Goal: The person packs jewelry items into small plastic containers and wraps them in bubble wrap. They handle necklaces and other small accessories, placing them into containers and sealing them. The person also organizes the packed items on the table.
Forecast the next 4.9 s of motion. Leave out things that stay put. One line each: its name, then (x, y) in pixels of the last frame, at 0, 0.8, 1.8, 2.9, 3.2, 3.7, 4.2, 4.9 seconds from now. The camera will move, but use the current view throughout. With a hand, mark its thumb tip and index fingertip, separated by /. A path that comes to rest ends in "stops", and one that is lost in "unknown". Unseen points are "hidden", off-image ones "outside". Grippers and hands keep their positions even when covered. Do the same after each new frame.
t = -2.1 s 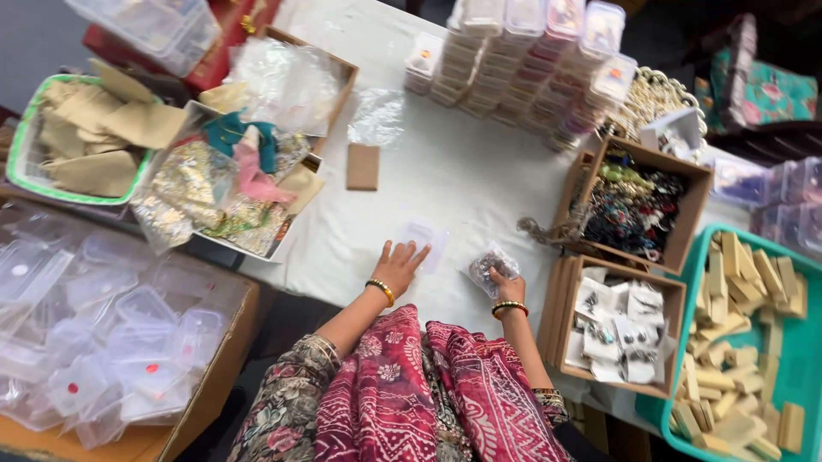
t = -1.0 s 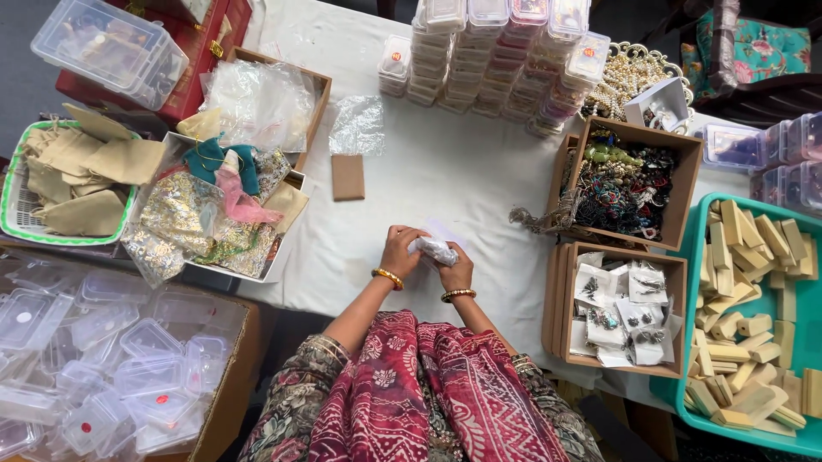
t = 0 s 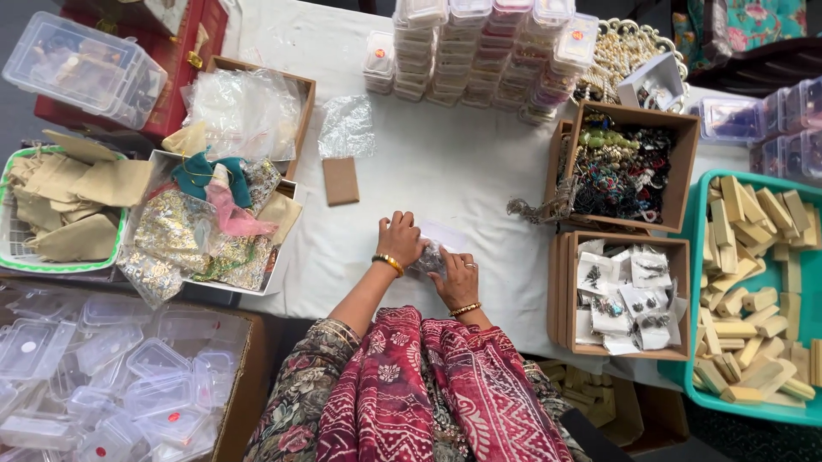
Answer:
flat brown rectangular pad: (340, 181) (340, 190) (182, 304) (205, 302) stops
left hand: (426, 243)/(416, 238) (357, 212)/(331, 180) (224, 295)/(185, 298) (424, 275)/(437, 244) (429, 273)/(437, 244) (428, 257)/(434, 247) (429, 251)/(433, 246) (419, 271)/(431, 249)
right hand: (428, 274)/(441, 246) (428, 274)/(440, 246) (425, 284)/(436, 256) (436, 282)/(441, 253) (437, 282)/(448, 248) (438, 278)/(449, 252) (437, 273)/(441, 253) (436, 291)/(443, 261)

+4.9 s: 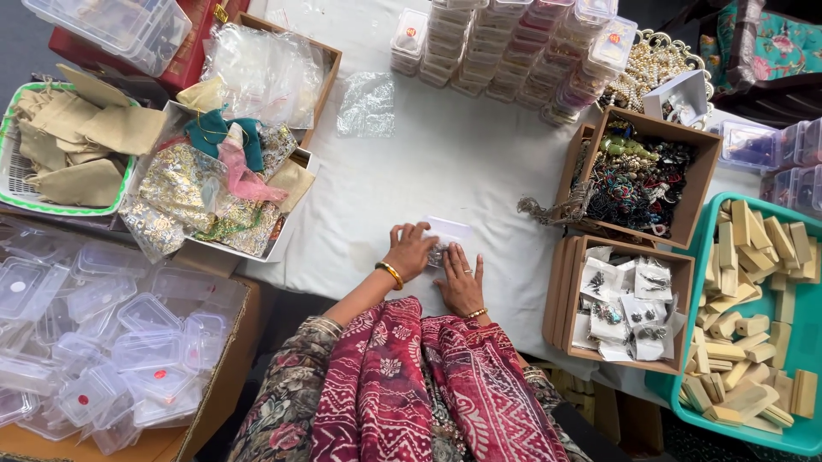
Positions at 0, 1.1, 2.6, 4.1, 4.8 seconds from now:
right hand: (434, 279)/(445, 251) (439, 269)/(440, 240) (468, 248)/(473, 216) (440, 274)/(437, 244) (441, 262)/(444, 233)

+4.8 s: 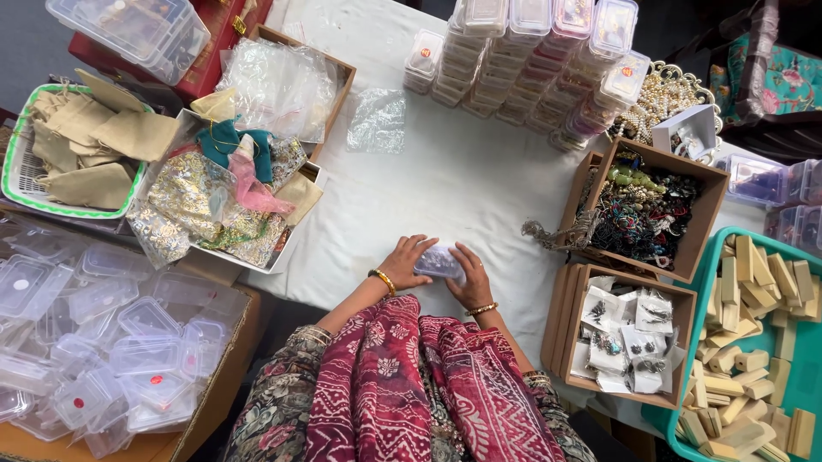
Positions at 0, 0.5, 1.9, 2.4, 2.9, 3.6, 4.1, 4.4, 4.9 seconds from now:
small clear plastic container with lid: (439, 262) (392, 135) (483, 139) (545, 155) (549, 154) (553, 155) (538, 159) stops
silver multi-strand necklace: (552, 236) (552, 236) (552, 236) (552, 236) (552, 236) (552, 236) (552, 236) (552, 236) (529, 226)
left hand: (429, 284)/(437, 242) (400, 158)/(375, 133) (477, 165)/(464, 128) (517, 163)/(544, 138) (517, 172)/(540, 149) (520, 165)/(541, 150) (440, 302)/(450, 286) (367, 287)/(375, 276) (375, 258)/(381, 248)
right hand: (446, 277)/(451, 248) (455, 241)/(473, 221) (457, 241)/(475, 222) (456, 244)/(473, 223) (456, 243)/(475, 222) (455, 243)/(475, 223) (455, 248)/(473, 229) (464, 242)/(473, 226) (547, 228)/(543, 229)

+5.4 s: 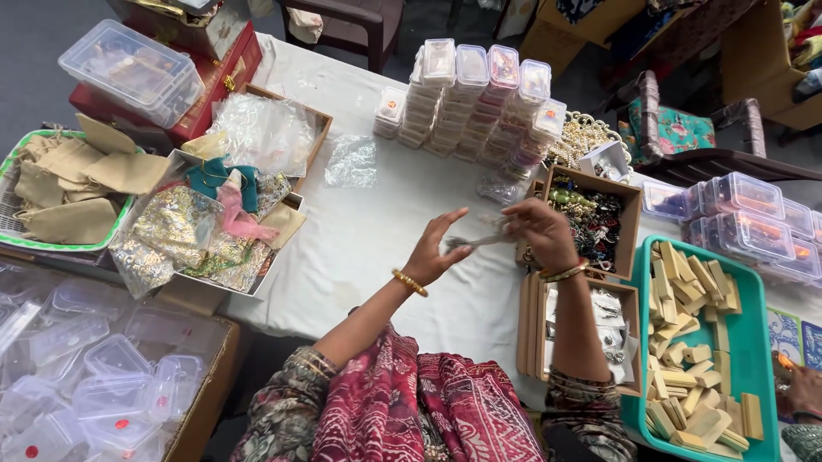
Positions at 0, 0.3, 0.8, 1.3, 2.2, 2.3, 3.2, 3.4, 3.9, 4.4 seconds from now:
silver multi-strand necklace: (480, 237) (465, 254) (436, 237) (413, 250) (434, 261) (428, 263) (427, 211) (415, 235) (411, 269) (415, 279)
left hand: (470, 251)/(467, 214) (454, 246)/(456, 245) (437, 244)/(439, 241) (381, 233)/(383, 231) (442, 257)/(439, 252) (444, 245)/(435, 249) (380, 207)/(364, 210) (351, 249)/(352, 245) (352, 256)/(347, 247) (337, 253)/(341, 249)
right hand: (514, 222)/(506, 213) (482, 236)/(479, 222) (415, 271)/(422, 245) (445, 249)/(444, 249) (449, 247)/(446, 247) (451, 253)/(447, 245) (503, 202)/(496, 195) (494, 245)/(489, 237) (477, 291)/(480, 283) (483, 293)/(489, 283)

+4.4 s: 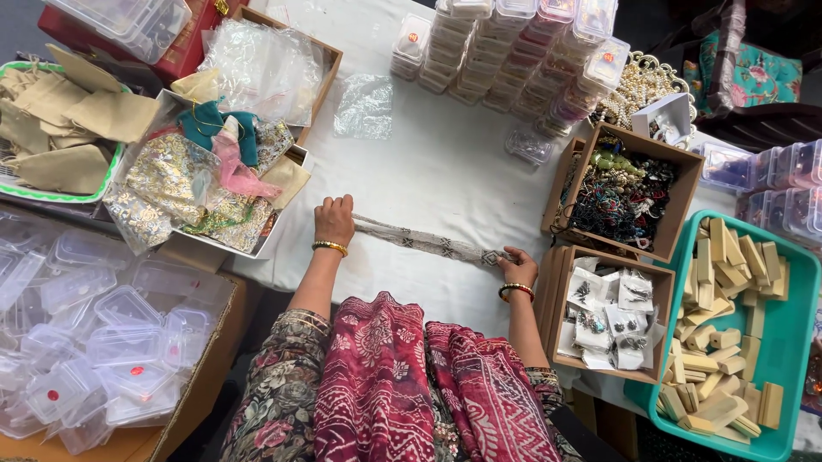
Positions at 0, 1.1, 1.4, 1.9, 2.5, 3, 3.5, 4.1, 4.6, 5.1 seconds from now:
silver multi-strand necklace: (426, 241) (428, 239) (420, 239) (423, 237) (451, 244) (416, 236) (402, 232) (412, 233) (405, 232) (416, 240)
left hand: (344, 211)/(348, 207) (366, 230)/(377, 209) (346, 233)/(351, 207) (354, 215)/(352, 211) (415, 227)/(421, 224) (387, 235)/(398, 226) (370, 235)/(378, 222) (382, 246)/(402, 221) (390, 231)/(386, 211) (399, 229)/(401, 226)
right hand: (498, 258)/(505, 247) (488, 255)/(490, 243) (483, 262)/(500, 241) (482, 261)/(495, 256) (485, 259)/(498, 257) (437, 239)/(439, 238) (414, 236)/(415, 230) (426, 233)/(434, 221) (415, 239)/(419, 231) (411, 245)/(416, 240)

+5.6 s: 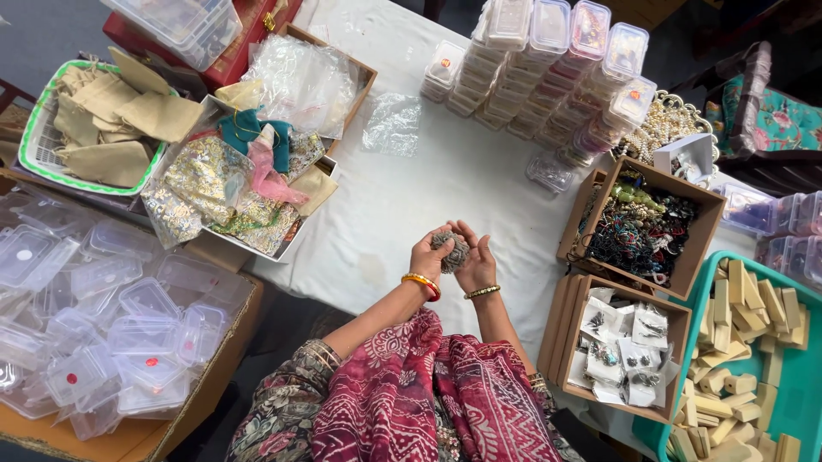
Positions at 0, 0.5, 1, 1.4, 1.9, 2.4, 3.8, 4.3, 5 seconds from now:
silver multi-strand necklace: (450, 250) (450, 248) (452, 249) (448, 243) (448, 244) (460, 263) (459, 251) (469, 245) (474, 225)
small clear plastic bag: (392, 124) (392, 124) (392, 124) (392, 124) (396, 127) (432, 199) (469, 207) (466, 201) (462, 204)
left hand: (452, 239)/(450, 226) (453, 234)/(447, 221) (450, 241)/(450, 215) (389, 175)/(398, 157) (400, 152)/(401, 151) (429, 228)/(442, 221) (441, 233)/(454, 218) (451, 233)/(451, 231) (455, 245)/(454, 241)
right hand: (491, 234)/(459, 220) (472, 244)/(448, 231) (468, 238)/(448, 225) (465, 237)/(452, 227) (466, 237)/(452, 230) (481, 256)/(463, 246) (463, 255)/(463, 242) (472, 248)/(476, 239) (476, 241)/(480, 219)

